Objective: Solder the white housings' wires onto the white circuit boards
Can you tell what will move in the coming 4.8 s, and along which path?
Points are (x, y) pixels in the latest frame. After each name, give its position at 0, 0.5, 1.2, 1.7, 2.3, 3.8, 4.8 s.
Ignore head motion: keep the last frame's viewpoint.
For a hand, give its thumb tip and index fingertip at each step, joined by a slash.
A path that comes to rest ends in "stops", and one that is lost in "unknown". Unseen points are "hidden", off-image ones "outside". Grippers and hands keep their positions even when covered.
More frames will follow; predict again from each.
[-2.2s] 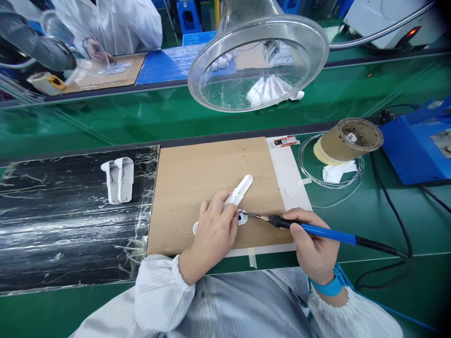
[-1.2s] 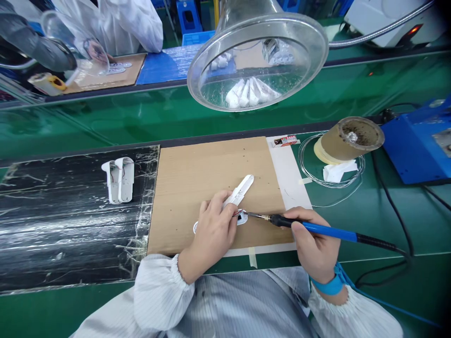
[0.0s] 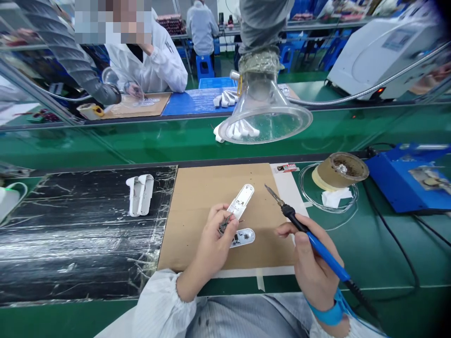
blue and black soldering iron: (312, 239) (304, 238) (270, 227) (270, 229) (270, 232) (319, 268) (316, 268)
left hand: (237, 217)/(236, 228) (228, 209)/(230, 211) (236, 221)/(245, 221) (236, 221)/(245, 221) (238, 221)/(246, 224) (223, 218)/(228, 221) (222, 221)/(229, 221)
right hand: (297, 233)/(294, 217) (287, 232)/(289, 209) (248, 221)/(250, 209) (247, 221)/(252, 207) (247, 223)/(249, 210) (295, 256)/(294, 242) (291, 254)/(286, 245)

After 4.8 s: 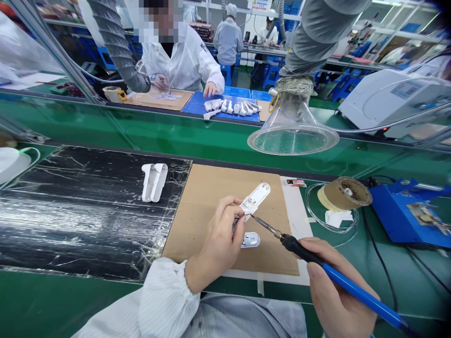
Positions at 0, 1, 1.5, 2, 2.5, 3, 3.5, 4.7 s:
blue and black soldering iron: (330, 271) (328, 269) (326, 269) (328, 267) (347, 265) (343, 246) (329, 244) (336, 234)
white housing with wires: (249, 205) (249, 206) (248, 207) (247, 209) (246, 210) (246, 211) (248, 211) (283, 234)
left hand: (239, 217)/(246, 218) (238, 217)/(246, 218) (238, 215)/(244, 218) (238, 214)/(242, 220) (236, 211)/(239, 215) (239, 206)/(238, 211) (244, 213)/(241, 213) (265, 237)/(263, 240)
right hand: (305, 257)/(301, 247) (305, 256)/(298, 246) (301, 256)/(295, 245) (306, 253)/(299, 242) (327, 254)/(325, 244) (331, 236)/(334, 224) (317, 236)/(318, 222) (300, 229)/(322, 211)

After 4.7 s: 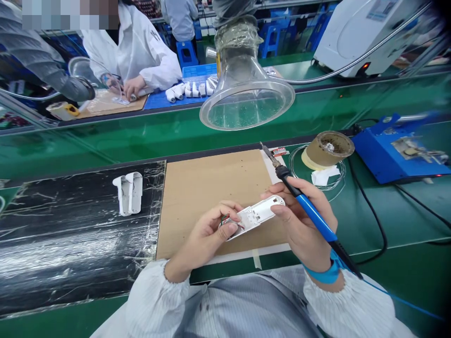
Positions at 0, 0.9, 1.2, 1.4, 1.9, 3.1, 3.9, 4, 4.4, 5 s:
blue and black soldering iron: (304, 203) (300, 198) (294, 193) (299, 195) (317, 213) (323, 225) (328, 222) (326, 221) (316, 223) (308, 228)
white housing with wires: (255, 216) (253, 214) (236, 201) (223, 192) (242, 203) (244, 206) (240, 200) (243, 205) (249, 225) (250, 235)
left hand: (238, 224)/(240, 227) (240, 221)/(240, 223) (227, 205)/(225, 212) (220, 198)/(220, 203) (236, 212)/(239, 217) (235, 216)/(241, 221) (231, 202)/(233, 207) (233, 204)/(235, 210) (239, 212)/(242, 219) (236, 218)/(239, 223)
right hand: (271, 206)/(288, 182) (271, 200)/(284, 180) (279, 188)/(282, 170) (289, 193)/(290, 174) (305, 211)/(304, 191) (312, 220)/(301, 206) (320, 217)/(311, 202) (316, 216)/(308, 202) (301, 220)/(296, 204) (291, 223)/(287, 208)

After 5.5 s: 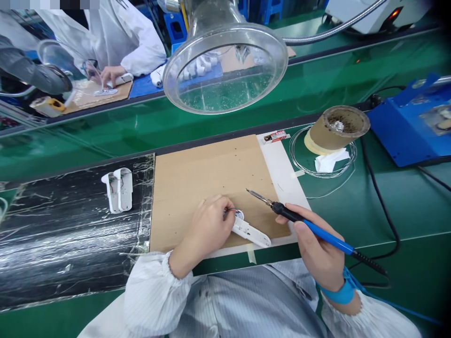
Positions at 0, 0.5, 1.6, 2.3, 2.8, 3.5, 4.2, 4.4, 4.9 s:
blue and black soldering iron: (311, 227) (288, 221) (261, 229) (260, 222) (259, 222) (270, 201) (328, 229) (328, 235) (328, 237)
white housing with wires: (245, 229) (248, 221) (230, 226) (233, 228) (233, 232) (238, 227) (231, 189) (233, 194) (236, 202)
left hand: (230, 210)/(232, 216) (235, 207)/(236, 216) (228, 213)/(230, 222) (230, 217)/(232, 224) (230, 220)/(232, 227) (224, 205)/(223, 211) (226, 197)/(229, 203) (227, 207)/(234, 210) (229, 216)/(236, 216)
right hand: (295, 222)/(287, 207) (265, 215)/(261, 200) (241, 220)/(232, 208) (241, 220)/(235, 205) (240, 220)/(232, 206) (241, 195)/(237, 180) (304, 223)/(306, 198) (307, 231)/(305, 206) (312, 231)/(301, 221)

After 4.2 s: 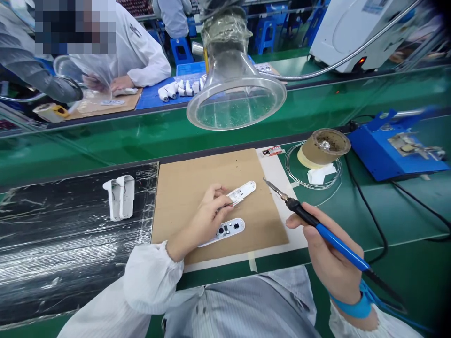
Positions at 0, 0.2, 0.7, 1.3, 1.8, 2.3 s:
blue and black soldering iron: (324, 232) (325, 238) (324, 241) (309, 229) stops
white housing with wires: (235, 197) (237, 202) (239, 210) stops
left hand: (230, 205)/(232, 211) (231, 214)/(237, 218) (232, 224)/(239, 224) stops
right hand: (303, 228)/(304, 205) (306, 236)/(303, 212) (311, 236)/(300, 227) (287, 223)/(281, 221) stops

